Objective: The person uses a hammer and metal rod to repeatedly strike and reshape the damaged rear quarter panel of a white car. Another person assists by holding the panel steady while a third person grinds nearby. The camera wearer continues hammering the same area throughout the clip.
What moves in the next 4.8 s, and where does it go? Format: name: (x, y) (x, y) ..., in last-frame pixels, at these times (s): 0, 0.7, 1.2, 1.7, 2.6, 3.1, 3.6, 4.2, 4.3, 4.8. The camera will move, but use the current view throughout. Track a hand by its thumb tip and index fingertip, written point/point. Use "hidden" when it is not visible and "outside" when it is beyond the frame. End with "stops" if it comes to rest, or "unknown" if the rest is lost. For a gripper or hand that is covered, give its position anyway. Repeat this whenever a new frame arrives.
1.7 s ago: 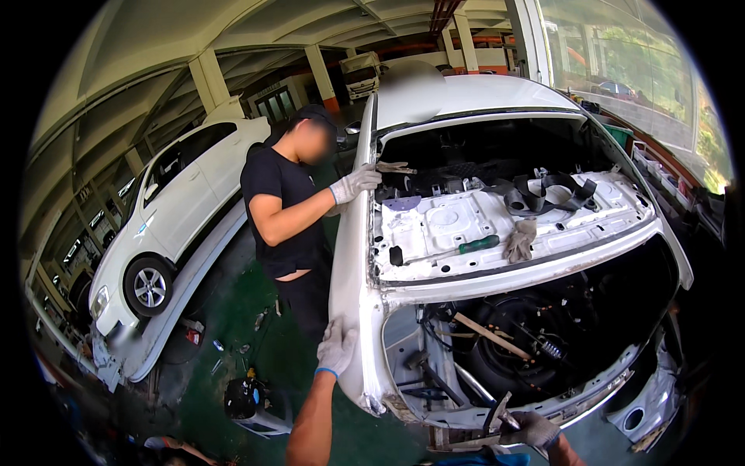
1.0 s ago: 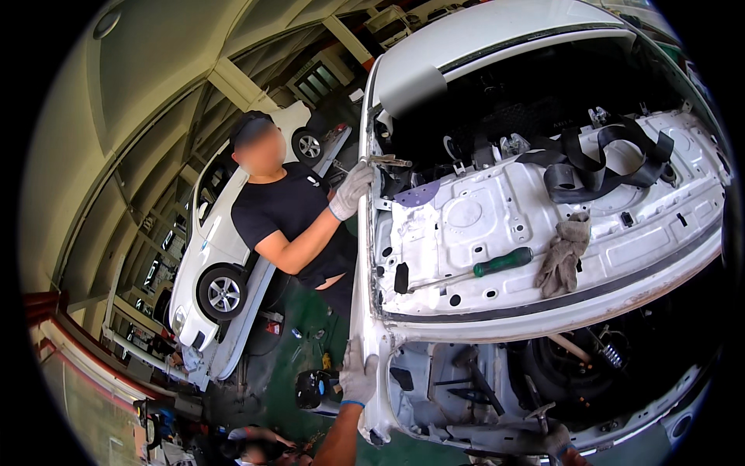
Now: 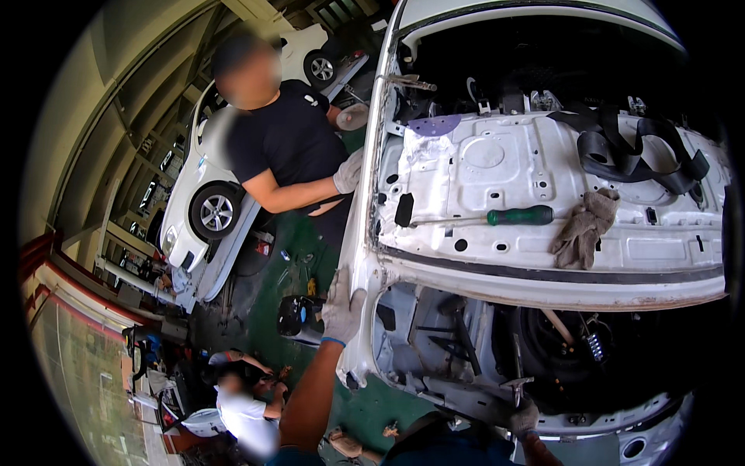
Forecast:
metal hammer with steel pipe handle: (517, 408) (525, 404) (538, 396) (552, 344) (531, 362) (442, 418) (421, 439) (410, 426) (395, 419) (364, 380)
left hand: (363, 292)/(342, 268) (365, 328)/(341, 299) (358, 334)/(333, 305) (362, 333)/(334, 302) (366, 295)/(342, 265) (350, 363)/(345, 342) (355, 410)/(350, 388) (396, 388)/(409, 390) (394, 387)/(406, 389) (374, 391)/(405, 385)
right hand: (509, 409)/(512, 401) (518, 403)/(519, 399) (522, 384)/(531, 381) (540, 336)/(540, 323) (524, 373)/(525, 370) (429, 413)/(438, 402) (406, 425)/(423, 393) (378, 461)/(386, 424) (349, 460)/(360, 420) (330, 356)/(340, 372)

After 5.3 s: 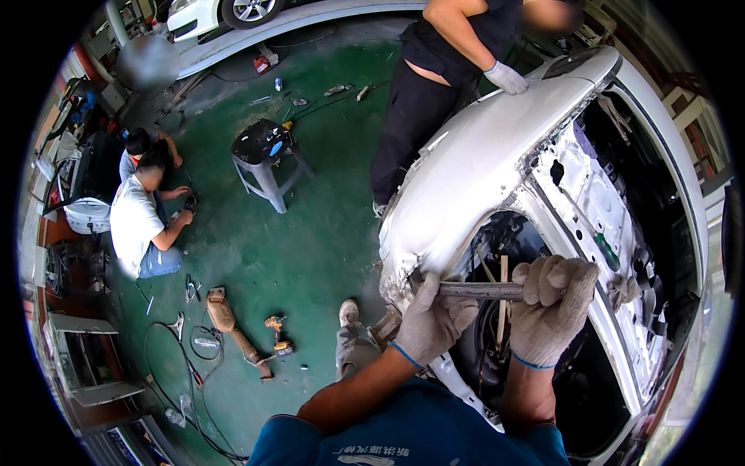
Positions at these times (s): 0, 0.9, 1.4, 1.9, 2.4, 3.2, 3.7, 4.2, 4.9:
metal hammer with steel pipe handle: (483, 290) (477, 273) (474, 268) (473, 271) (478, 276) (464, 279) stops
left hand: (429, 273)/(460, 279) (429, 296)/(445, 301) (444, 288)/(439, 299) (440, 290)/(439, 306) (437, 293)/(437, 310) (425, 294)/(419, 305) (427, 293)/(422, 303) (434, 296)/(430, 308) (432, 295)/(431, 306)
right hand: (594, 273)/(558, 284) (582, 223)/(566, 241) (574, 207)/(562, 227) (575, 219)/(560, 233) (570, 228)/(555, 220) (515, 284)/(518, 273) (483, 290)/(495, 276) (491, 294)/(504, 279) (489, 289)/(503, 277)

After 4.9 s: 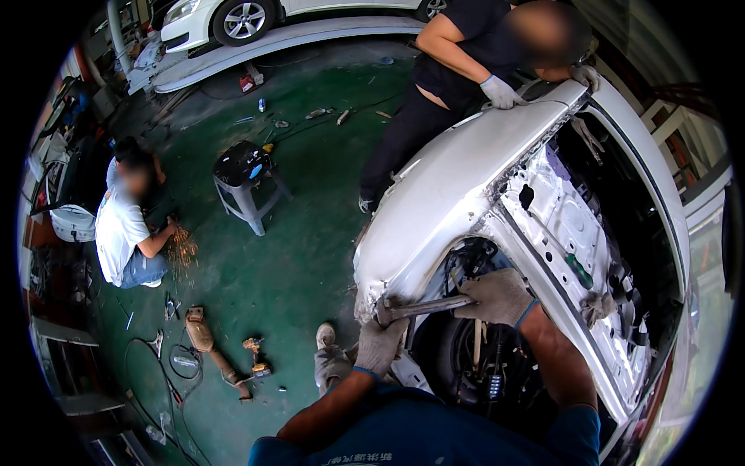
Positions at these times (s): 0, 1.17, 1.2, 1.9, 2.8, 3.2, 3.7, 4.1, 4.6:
left hand: (404, 319)/(403, 329) (400, 322)/(398, 333) (399, 322)/(397, 334) (396, 323)/(394, 328) (398, 324)/(396, 330) (401, 323)/(396, 331) (400, 323)/(395, 333) (399, 322)/(390, 335) (399, 322)/(390, 339)
right hand: (460, 313)/(474, 300) (447, 313)/(458, 299) (445, 314)/(456, 300) (442, 319)/(452, 303) (438, 321)/(449, 306) (441, 321)/(456, 307) (436, 323)/(456, 309) (432, 324)/(455, 308) (433, 325)/(461, 313)

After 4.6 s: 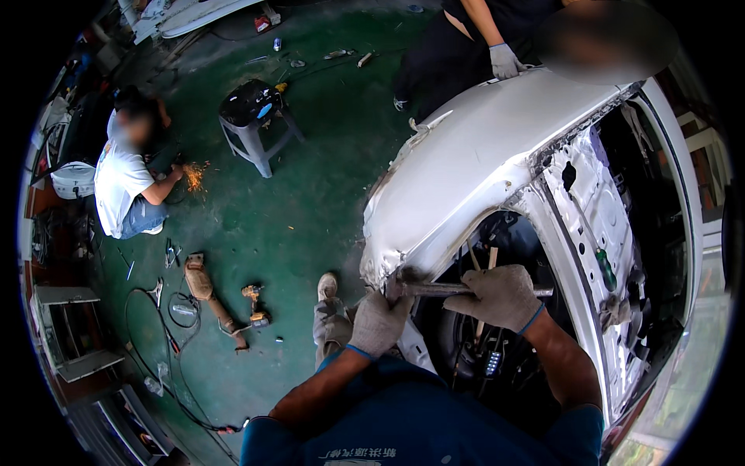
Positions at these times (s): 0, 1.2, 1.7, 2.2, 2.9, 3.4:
left hand: (409, 295)/(397, 312) (408, 300)/(398, 282) (407, 301)/(387, 277) (419, 302)/(399, 281) (415, 293)/(390, 273) (421, 292)/(410, 278)

